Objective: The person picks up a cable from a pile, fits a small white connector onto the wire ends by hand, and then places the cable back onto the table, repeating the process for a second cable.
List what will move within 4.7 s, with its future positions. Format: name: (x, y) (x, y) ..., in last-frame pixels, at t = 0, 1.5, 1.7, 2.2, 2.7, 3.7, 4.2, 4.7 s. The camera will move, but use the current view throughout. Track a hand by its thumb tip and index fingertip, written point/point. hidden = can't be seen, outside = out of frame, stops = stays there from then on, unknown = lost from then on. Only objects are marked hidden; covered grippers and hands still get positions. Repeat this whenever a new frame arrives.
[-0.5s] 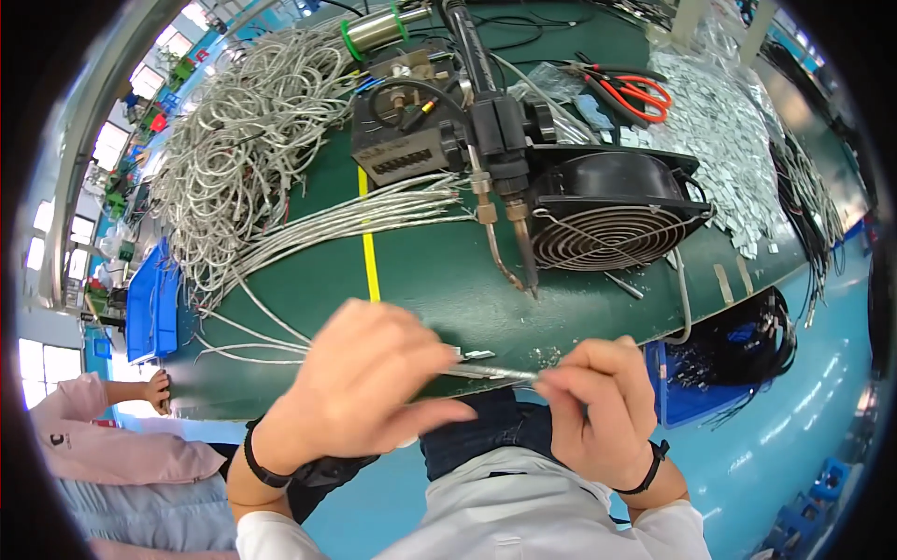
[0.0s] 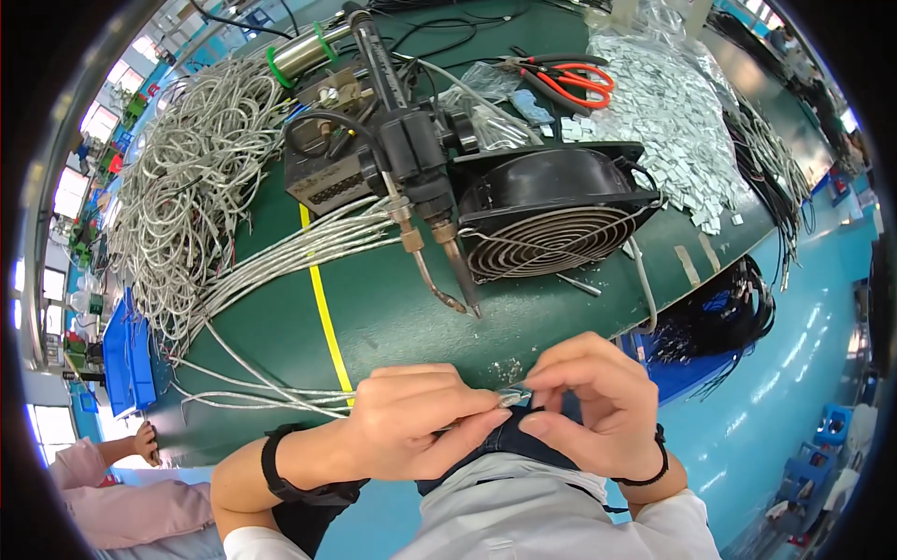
silver braided cable: (505, 398) (469, 397) (491, 390) (491, 380) (473, 348) (463, 330) stops
small white connector: hidden (656, 199) (658, 198) (568, 358) (508, 330) (500, 310) (499, 312) (503, 318)
left hand: (493, 412)/(492, 401) (462, 409)/(462, 404) (478, 400)/(481, 389) (475, 391)/(485, 382) (457, 362)/(464, 359) (455, 348)/(458, 342) stops
right hand: (525, 411)/(537, 379) (672, 213)/(676, 204) (672, 199)/(674, 192) (579, 353)/(571, 332) (524, 338)/(514, 311) (513, 320)/(505, 287) (513, 321)/(506, 288) (517, 326)/(510, 297)

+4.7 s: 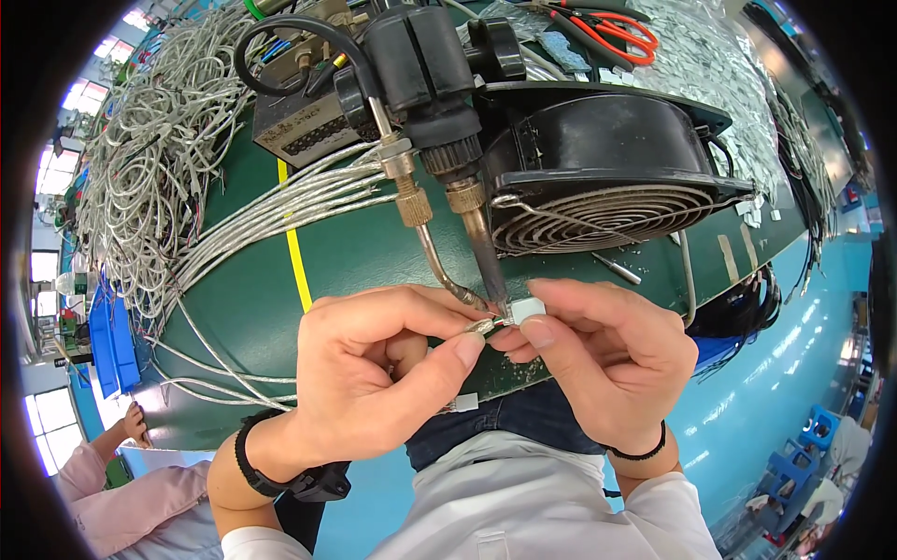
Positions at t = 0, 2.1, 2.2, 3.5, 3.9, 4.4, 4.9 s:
silver braided cable: (481, 328) (452, 365) (451, 365) (443, 347) (457, 379) (461, 393) (456, 369)
small white connector: (527, 309) (536, 338) (535, 338) (527, 317) (526, 360) (529, 387) (540, 344)
left hand: (462, 347)/(470, 344) (482, 369)/(480, 357) (480, 365)/(478, 354) (469, 343)/(462, 332) (482, 374)/(480, 364) (492, 398)/(494, 384) (480, 373)/(478, 358)
right hand: (542, 320)/(537, 284) (546, 362)/(548, 327) (546, 358)/(549, 323) (540, 335)/(548, 306) (552, 351)/(551, 332) (557, 374)/(558, 361) (555, 353)/(561, 330)

